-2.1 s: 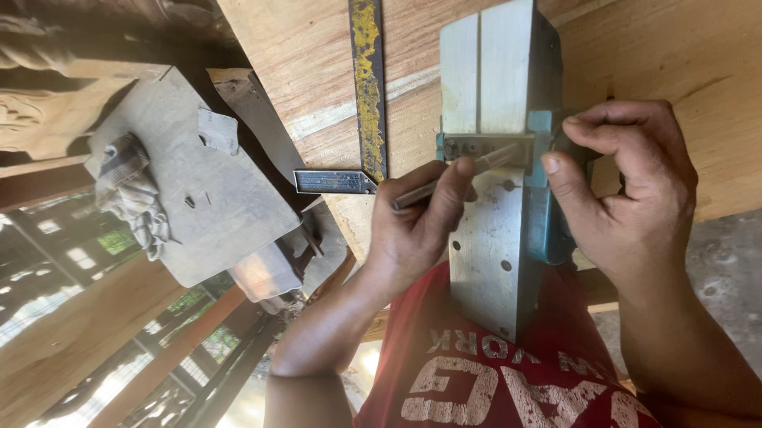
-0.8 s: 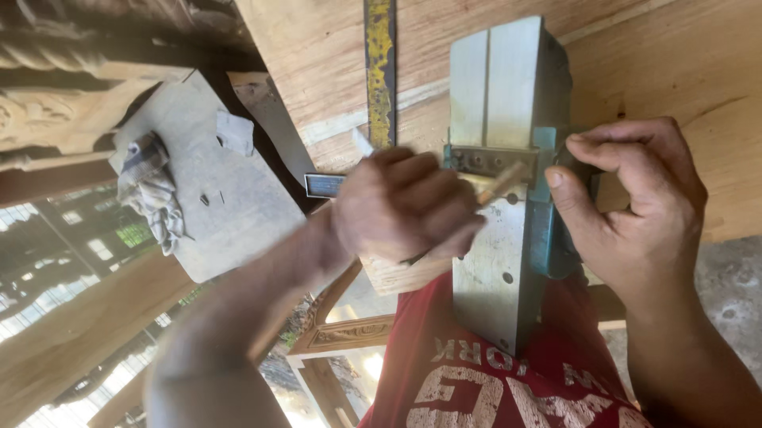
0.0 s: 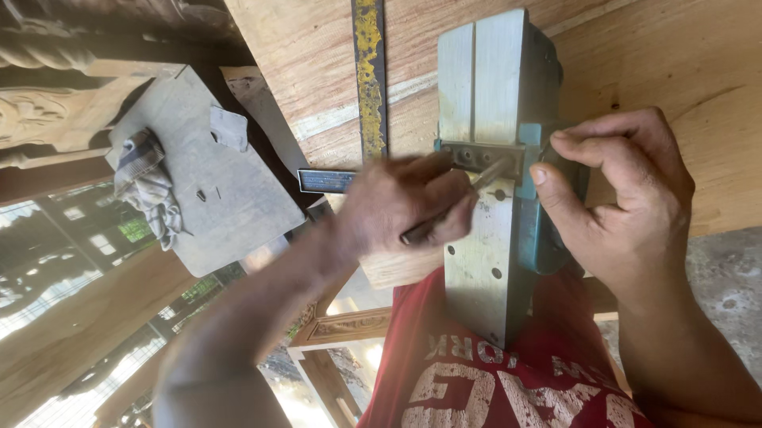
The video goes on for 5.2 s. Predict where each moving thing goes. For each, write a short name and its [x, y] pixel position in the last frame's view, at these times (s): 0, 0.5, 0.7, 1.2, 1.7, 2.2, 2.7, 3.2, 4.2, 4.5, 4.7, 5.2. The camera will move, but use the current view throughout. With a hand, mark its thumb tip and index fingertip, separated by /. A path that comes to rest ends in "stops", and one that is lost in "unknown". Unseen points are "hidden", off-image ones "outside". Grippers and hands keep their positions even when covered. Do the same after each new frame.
metal T-handle socket wrench: [458, 200] [441, 184] [448, 184] [431, 193] [450, 185] [424, 191] [453, 192] [438, 192] [427, 197] [450, 182] [458, 190] [400, 231]
left hand: [476, 202]/[462, 189] [435, 165]/[453, 215] [432, 173]/[465, 219] [429, 193]/[433, 213] [434, 175]/[465, 220] [418, 182]/[435, 216] [454, 179]/[482, 217] [439, 184]/[446, 210] [421, 198]/[437, 225] [446, 169]/[466, 211] [466, 177]/[485, 192] [410, 217]/[430, 225]

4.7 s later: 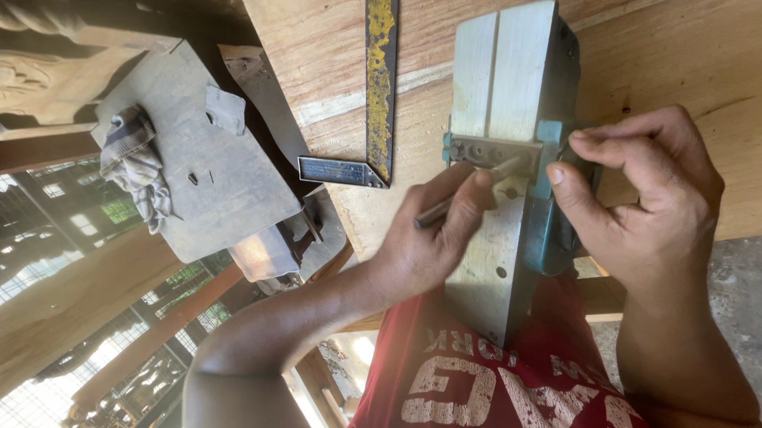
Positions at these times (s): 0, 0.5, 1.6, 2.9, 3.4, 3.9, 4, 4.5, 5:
teal electric planer with silver sole: [507, 169] [509, 168] [511, 164] [503, 161] [486, 174] [479, 173] [481, 171] [465, 186] [439, 195]
metal T-handle socket wrench: [469, 193] [405, 231] [396, 232] [383, 175] [382, 173] [371, 167] [411, 168] [393, 180] [397, 144]
left hand: [481, 180]/[496, 196] [416, 217]/[436, 226] [389, 251]/[390, 221] [387, 181]/[385, 165] [394, 171]/[398, 157] [381, 170]/[389, 172] [410, 182]/[420, 161] [398, 177]/[385, 161] [396, 73]/[396, 59]
right hand: [552, 161]/[582, 152] [559, 161]/[582, 143] [571, 175]/[600, 153] [576, 170]/[595, 153] [548, 174]/[565, 156] [540, 172]/[555, 158] [537, 171]/[556, 160] [404, 183]/[414, 172] [393, 189]/[399, 179]

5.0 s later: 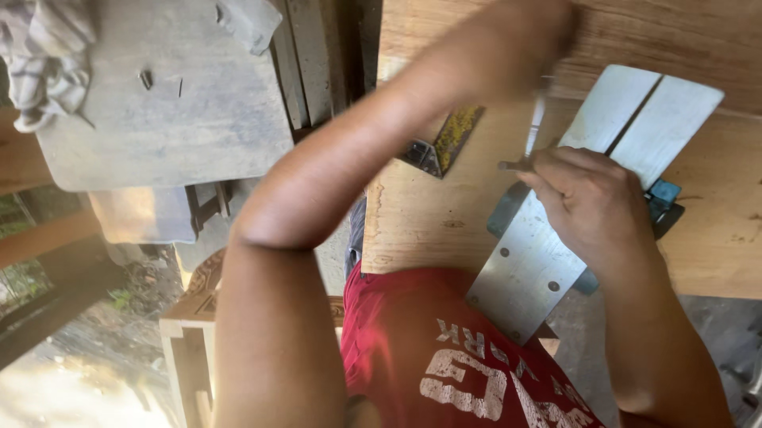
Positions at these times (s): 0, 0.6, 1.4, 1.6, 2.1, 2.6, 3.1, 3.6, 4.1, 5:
teal electric planer with silver sole: [579, 196] [578, 223] [565, 201] [568, 221] [567, 202] [584, 203] [570, 193] [588, 208] [587, 212] [613, 213]
metal T-handle socket wrench: [533, 133] [515, 166] [530, 150] [518, 159] [490, 180] [498, 148] [527, 203] [496, 178] [526, 134] [460, 276]
left hand: [561, 66]/[564, 53] [645, 176]/[674, 162] [584, 75]/[580, 66] [636, 111]/[618, 121] [453, 210]/[461, 207] [467, 116]/[471, 94] [594, 295]/[615, 274] [466, 194]/[459, 189] [518, 69]/[541, 51] [482, 222]/[490, 271]
right hand: [523, 174]/[530, 167] [530, 169]/[529, 162] [515, 175]/[531, 178] [528, 176]/[545, 176] [523, 175]/[531, 169] [520, 169]/[526, 160] [521, 184]/[530, 176] [526, 181]/[534, 170] [522, 183]/[518, 172] [487, 268]/[491, 255]

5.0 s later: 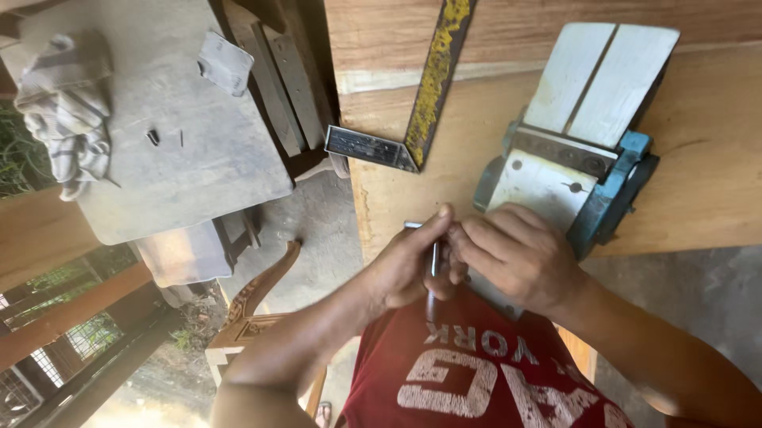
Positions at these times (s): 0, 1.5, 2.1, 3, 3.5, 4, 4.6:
teal electric planer with silver sole: [564, 163] [578, 153] [576, 150] [575, 157] [573, 157] [581, 151] [576, 158]
metal T-handle socket wrench: [433, 256] [489, 142] [472, 157] [492, 149] [490, 146] [487, 149] [488, 161]
left hand: [443, 199]/[462, 245] [490, 125]/[496, 169] [518, 145]/[492, 158] [488, 129]/[502, 166] [501, 132]/[486, 161] [484, 138]/[498, 170] [507, 140]/[498, 170]
right hand: [458, 243]/[460, 229] [667, 148]/[670, 110] [662, 145]/[661, 112] [663, 148]/[660, 114] [665, 146]/[660, 112] [665, 143]/[665, 107] [663, 149]/[660, 115]

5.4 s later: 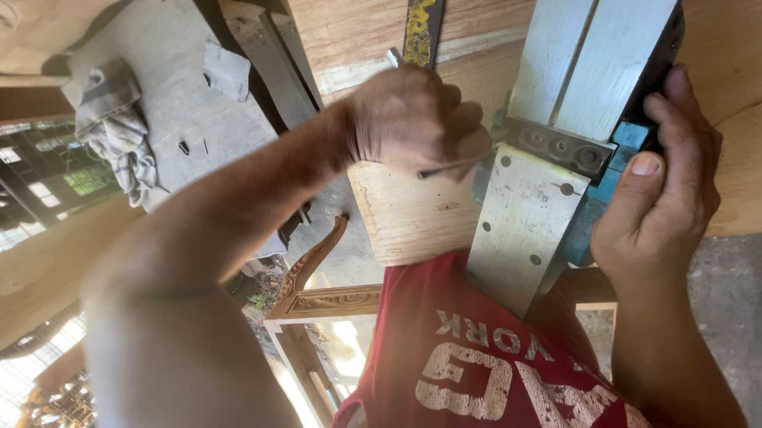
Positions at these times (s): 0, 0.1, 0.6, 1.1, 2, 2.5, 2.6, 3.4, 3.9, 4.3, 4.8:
teal electric planer with silver sole: [557, 155] [555, 171] [559, 160] [563, 153] [567, 164] [570, 156] [569, 160] [571, 153] [572, 154] [572, 156] [553, 154]
metal T-handle socket wrench: [438, 164] [432, 195] [462, 190] [471, 196] [458, 169] [465, 174] [462, 174] [465, 162] [470, 173] [451, 226] [451, 226]
try square with worn yellow blade: [419, 50] [419, 50] [419, 50] [419, 50] [419, 50] [419, 50] [419, 50] [419, 50] [419, 50] [419, 50] [413, 126]
left hand: [457, 163]/[451, 160] [466, 165]/[453, 169] [450, 152]/[471, 187] [453, 147]/[493, 172] [455, 144]/[469, 188] [492, 169]/[469, 165] [483, 171]/[460, 158] [470, 133]/[485, 180] [484, 158]/[470, 154] [454, 200]/[449, 159] [410, 107]/[393, 104]
right hand: [641, 158]/[648, 107] [638, 158]/[647, 106] [640, 154]/[653, 100] [643, 152]/[652, 100] [655, 157]/[660, 105] [660, 153]/[663, 101] [662, 151]/[665, 98] [656, 142]/[662, 94] [660, 134]/[662, 85] [656, 152]/[681, 97] [630, 147]/[672, 123]

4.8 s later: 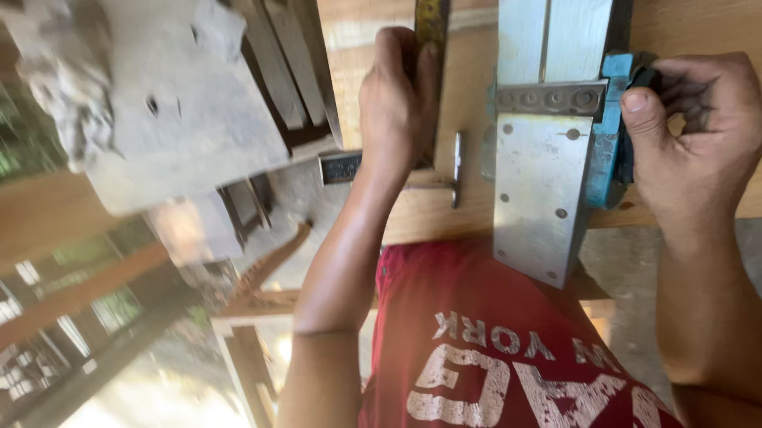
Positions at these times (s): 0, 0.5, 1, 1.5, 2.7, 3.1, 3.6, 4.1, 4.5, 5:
teal electric planer with silver sole: [557, 109] [558, 147] [570, 158] [566, 145] [563, 143] [556, 148] [553, 121] [567, 108] [552, 114] [584, 99]
metal T-handle socket wrench: [443, 184] [443, 184] [443, 184] [443, 184] [443, 184] [443, 184] [443, 184] [414, 172] [507, 136] [542, 139]
try square with worn yellow blade: [429, 71] [548, 177] [555, 188] [552, 185] [480, 163] [444, 183] [411, 61] stops
left hand: [431, 48]/[413, 44] [539, 236]/[518, 186] [547, 250]/[532, 201] [541, 240]/[522, 200] [486, 216]/[464, 169] [453, 208]/[425, 172] [456, 167]/[454, 135] [428, 179]/[416, 161] [525, 141]/[526, 140] [562, 105]/[578, 138]
right hand: [631, 97]/[663, 81] [619, 150]/[645, 124] [626, 173]/[646, 142] [625, 168]/[652, 130] [617, 166]/[645, 132] [613, 164]/[636, 131] [631, 110]/[656, 91] [658, 91]/[674, 82] [627, 86]/[647, 80] [651, 83]/[678, 71]

